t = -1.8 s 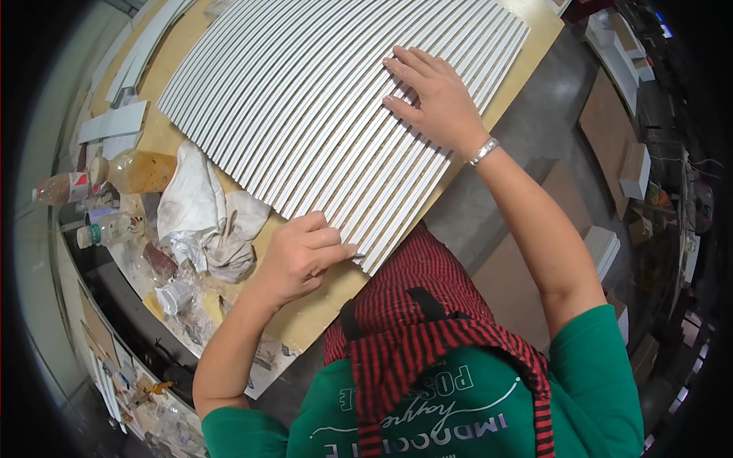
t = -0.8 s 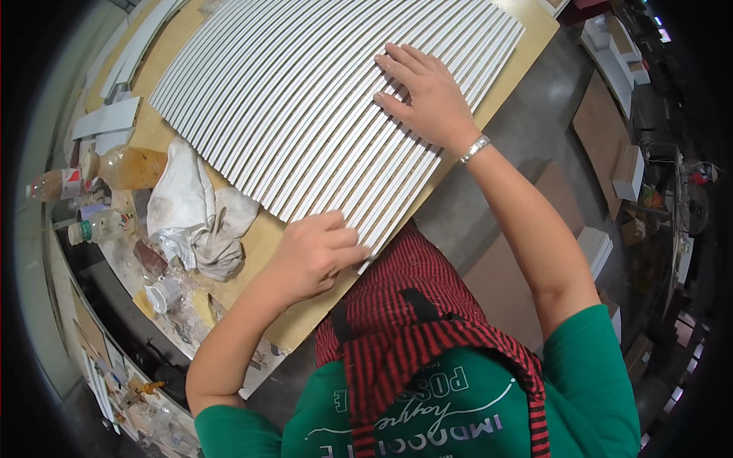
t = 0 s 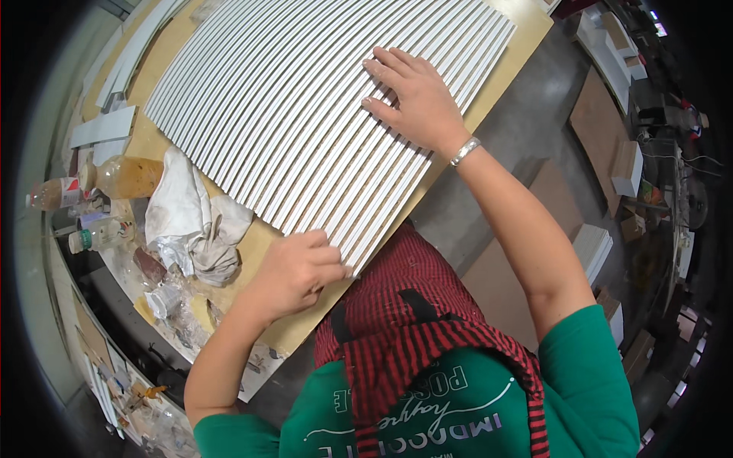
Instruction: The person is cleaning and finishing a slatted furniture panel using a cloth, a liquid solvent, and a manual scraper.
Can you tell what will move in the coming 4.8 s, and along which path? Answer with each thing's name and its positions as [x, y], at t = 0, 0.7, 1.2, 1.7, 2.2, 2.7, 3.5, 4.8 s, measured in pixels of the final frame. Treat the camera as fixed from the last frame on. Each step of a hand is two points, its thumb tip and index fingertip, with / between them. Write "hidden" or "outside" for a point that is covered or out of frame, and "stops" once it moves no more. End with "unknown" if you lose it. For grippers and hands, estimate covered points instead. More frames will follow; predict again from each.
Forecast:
small metal scraper blade: [352, 276] [347, 267] [335, 267] [336, 263] [312, 237] [249, 205] [174, 162] [221, 127]
left hand: [325, 275]/[350, 270] [319, 269]/[339, 262] [311, 265]/[329, 261] [311, 263]/[329, 256] [290, 234]/[299, 225] [229, 190]/[234, 183] [169, 178]/[166, 168] [212, 135]/[217, 126]
right hand: [367, 101]/[370, 62] [367, 99]/[371, 61] [367, 101]/[370, 62] [365, 101]/[369, 63] [363, 102]/[367, 63] [351, 113]/[357, 72] [378, 118]/[378, 76] [396, 117]/[385, 70]

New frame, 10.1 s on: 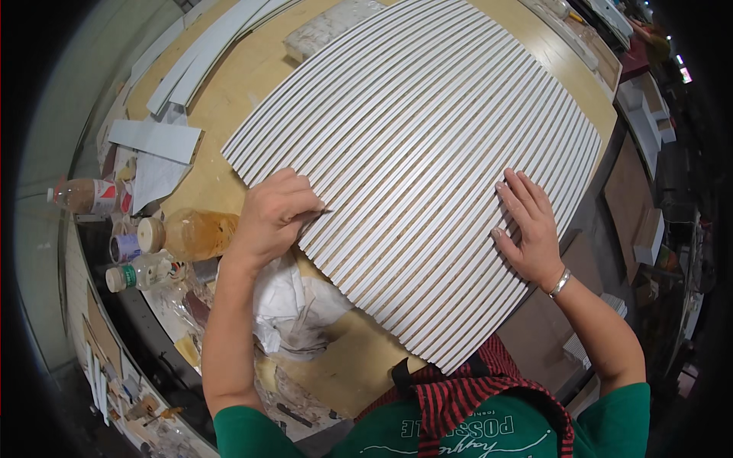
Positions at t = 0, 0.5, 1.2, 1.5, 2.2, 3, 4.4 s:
small metal scraper blade: [324, 211] [326, 215] [329, 207] [330, 205] [343, 193] [317, 239] [256, 209]
left hand: [315, 213]/[316, 208] [318, 216]/[317, 205] [318, 210]/[318, 202] [321, 209]/[318, 202] [333, 197]/[333, 188] [304, 248]/[304, 236] [261, 216]/[253, 212]

